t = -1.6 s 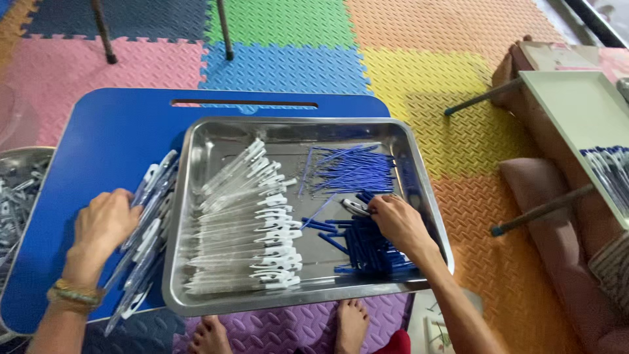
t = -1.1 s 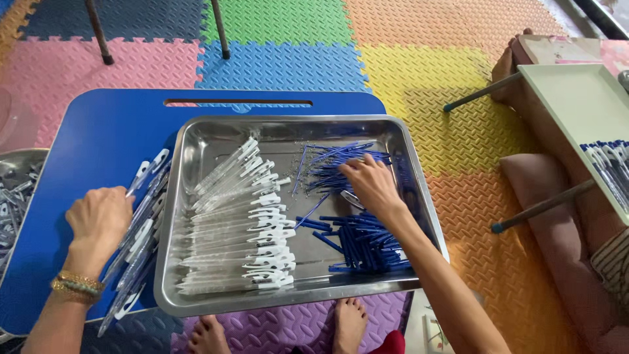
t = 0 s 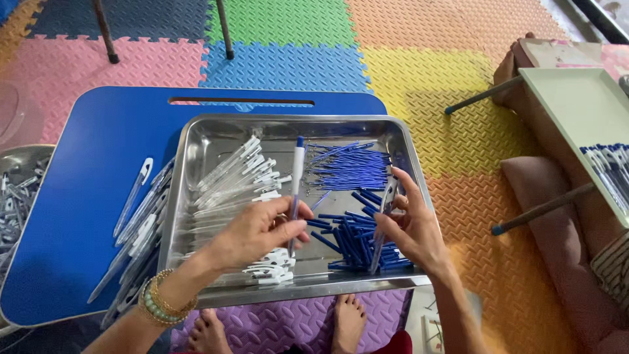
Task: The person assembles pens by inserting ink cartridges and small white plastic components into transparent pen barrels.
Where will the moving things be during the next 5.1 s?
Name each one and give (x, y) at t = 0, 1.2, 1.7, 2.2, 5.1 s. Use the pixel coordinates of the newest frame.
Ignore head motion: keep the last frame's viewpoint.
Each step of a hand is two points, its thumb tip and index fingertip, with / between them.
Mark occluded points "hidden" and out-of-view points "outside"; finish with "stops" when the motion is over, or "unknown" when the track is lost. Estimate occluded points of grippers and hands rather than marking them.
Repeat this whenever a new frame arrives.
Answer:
clear pen with white clip and blue button: (383, 221) (446, 232) (438, 217) (453, 217) hidden
clear pen with white clip: (296, 195) hidden hidden (52, 259) hidden
blue lap table: (218, 195) (214, 202) (216, 194) (227, 191) (237, 203)
right hand: (379, 219)/(397, 166) (462, 218)/(443, 220) (452, 194)/(437, 203) (457, 202)/(442, 209) unknown

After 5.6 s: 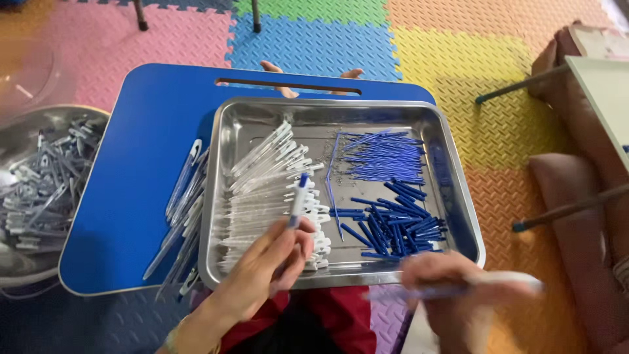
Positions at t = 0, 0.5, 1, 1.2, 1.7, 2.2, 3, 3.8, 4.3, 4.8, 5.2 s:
clear pen with white clip and blue button: (460, 287) (389, 237) (379, 239) (382, 239) (383, 240) (380, 290) (458, 175) (414, 169) (424, 143) (428, 185) (449, 197)
clear pen with white clip: (294, 221) (301, 239) (306, 240) (307, 241) (312, 244) (316, 243) (311, 254) (349, 185) (325, 172) (275, 195) (268, 242)
dark blue pen plunger: hidden hidden hidden hidden hidden hidden (398, 197) (394, 212) hidden hidden hidden
thin blue ink cartridge: hidden hidden hidden hidden hidden hidden hidden (370, 194) (379, 164) hidden hidden
left hand: (294, 237)/(318, 233) (302, 224)/(322, 217) (308, 227)/(321, 223) (309, 227)/(321, 226) (314, 234)/(326, 222) (317, 237)/(328, 221) (317, 247)/(332, 230) (331, 180)/(333, 189) (313, 170)/(315, 177) (273, 203)/(274, 196) (269, 249)/(273, 239)
right hand: (523, 296)/(427, 281) (351, 234)/(355, 234) (331, 233)/(339, 230) (337, 230)/(344, 230) (338, 230)/(345, 229) (333, 240)/(343, 242) (424, 181)/(418, 181) (389, 188)/(386, 194) (412, 160)/(417, 163) (412, 202)/(414, 203) (452, 206)/(453, 201)

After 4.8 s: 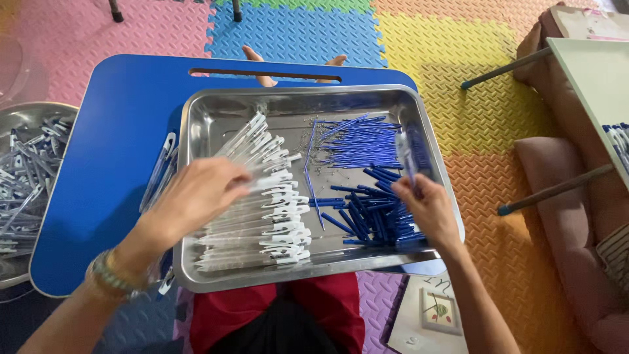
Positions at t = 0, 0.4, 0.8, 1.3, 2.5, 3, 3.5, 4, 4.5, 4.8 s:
clear pen with white clip and blue button: (409, 169) (431, 180) (431, 212) (317, 175) (249, 117) (259, 134) (438, 174) (505, 202) (396, 221) (359, 219)
clear pen with white clip: (251, 186) (246, 234) (255, 248) hidden hidden hidden hidden hidden hidden hidden
clear pen with white clip: (157, 171) (157, 171) (157, 171) (157, 171) (157, 171) (157, 171) (157, 171) (151, 172) (127, 156) (251, 217)
rectangular steel tray of pen parts: (313, 184) (309, 182) (306, 182) (312, 185) (312, 185) (312, 185) (310, 182) (299, 180) stops
bunch of clear barrels with white clips: (255, 202) (255, 202) (255, 202) (249, 190) (242, 193) (249, 200) (238, 200) stops
left hand: (248, 194)/(251, 187) (248, 242)/(252, 231) (264, 255)/(268, 242) (296, 196)/(290, 172) (274, 258)/(289, 214) (250, 246)/(263, 200) (181, 201)/(185, 166) (148, 181)/(138, 165) (139, 170)/(138, 156) (249, 223)/(258, 209)
right hand: (393, 187)/(396, 188) (433, 189)/(435, 185) (433, 222)/(434, 211) (315, 195)/(325, 194) (256, 126)/(251, 109) (261, 149)/(266, 136) (434, 187)/(439, 175) (482, 187)/(459, 188) (347, 213)/(350, 207) (305, 221)/(312, 216)

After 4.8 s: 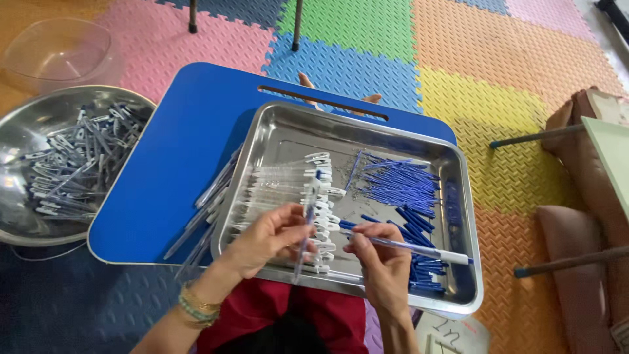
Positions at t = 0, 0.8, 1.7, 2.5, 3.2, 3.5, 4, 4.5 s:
clear pen with white clip and blue button: (410, 247) (403, 250) (412, 223) (508, 217) (473, 196) (466, 187) (449, 231) (500, 255)
clear pen with white clip: (308, 226) (330, 243) (336, 267) (320, 271) (359, 208) (351, 183) (322, 187) (306, 189)
thin blue ink cartridge: hidden hidden hidden (383, 223) (418, 200) (412, 184) hidden hidden
left hand: (308, 231)/(314, 220) (333, 251)/(345, 225) (345, 270)/(362, 238) (329, 276)/(349, 240) (357, 209)/(382, 201) (346, 172)/(349, 175) (319, 189)/(326, 193) (232, 167)/(234, 155)
right hand: (358, 239)/(365, 235) (350, 235)/(356, 234) (378, 222)/(368, 221) (483, 212)/(473, 218) (451, 194)/(443, 193) (446, 193)/(441, 189) (437, 242)/(433, 236) (475, 252)/(446, 254)

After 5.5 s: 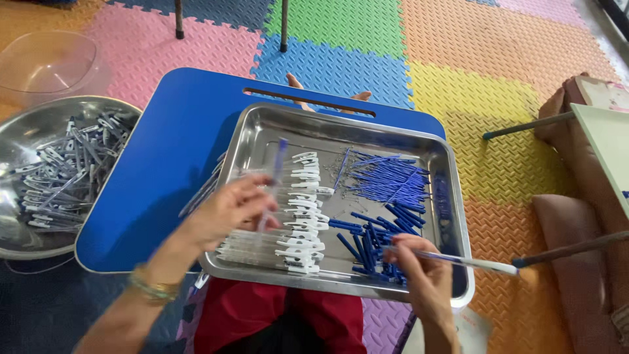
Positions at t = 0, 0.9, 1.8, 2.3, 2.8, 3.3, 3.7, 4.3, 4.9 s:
clear pen with white clip and blue button: (452, 260) (408, 245) (402, 284) (416, 250) (413, 254) (387, 297) (400, 284) (441, 247) (438, 245)
clear pen with blue button: (272, 187) (328, 240) (336, 249) (332, 251) (337, 252) (336, 255) (336, 255) (342, 225) (333, 231)
left hand: (270, 203)/(279, 189) (336, 240)/(344, 221) (347, 242)/(355, 224) (343, 245)/(357, 231) (346, 249)/(360, 230) (350, 249)/(354, 230) (351, 250)/(356, 232) (349, 209)/(356, 228) (345, 211)/(353, 224)
right hand: (400, 248)/(396, 248) (358, 231)/(364, 228) (354, 239)/(363, 242) (372, 233)/(374, 234) (364, 237)/(372, 236) (347, 241)/(354, 248) (350, 240)/(357, 245) (397, 227)/(397, 232) (396, 226)/(391, 230)

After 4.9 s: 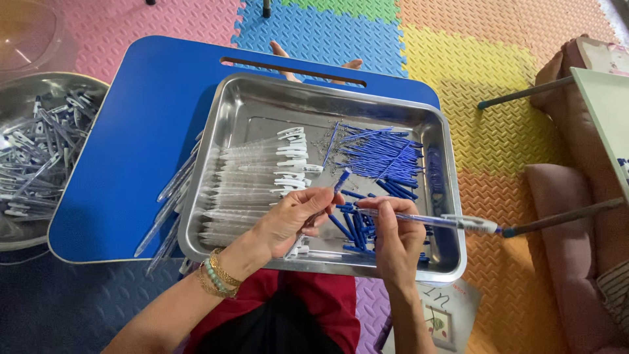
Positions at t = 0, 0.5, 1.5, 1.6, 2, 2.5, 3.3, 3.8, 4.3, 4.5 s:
clear pen with white clip and blue button: (429, 220) (439, 203) (414, 184) (405, 174) (355, 128) (375, 131) (434, 177) (429, 183) (422, 204) (393, 212)
clear pen with blue button: (320, 209) (249, 91) (259, 103) (263, 104) (292, 139) (300, 174) (177, 305) outside outside hidden
clear pen with white clip and blue button: hidden hidden hidden hidden hidden hidden hidden (190, 159) (196, 169) (257, 194)
left hand: (331, 188)/(341, 201) (259, 81)/(262, 78) (274, 99)/(272, 95) (278, 100)/(276, 94) (315, 142)/(316, 124) (311, 170)/(324, 157) outside (180, 168)/(178, 171) (198, 185)/(205, 159) (258, 201)/(271, 182)
right hand: (385, 202)/(380, 206) (409, 190)/(381, 207) (382, 175)/(365, 201) (376, 167)/(358, 190) (334, 128)/(328, 117) (357, 139)/(335, 142) (418, 177)/(395, 178) (411, 183)/(387, 188) (404, 198)/(376, 207) (341, 211)/(340, 210)

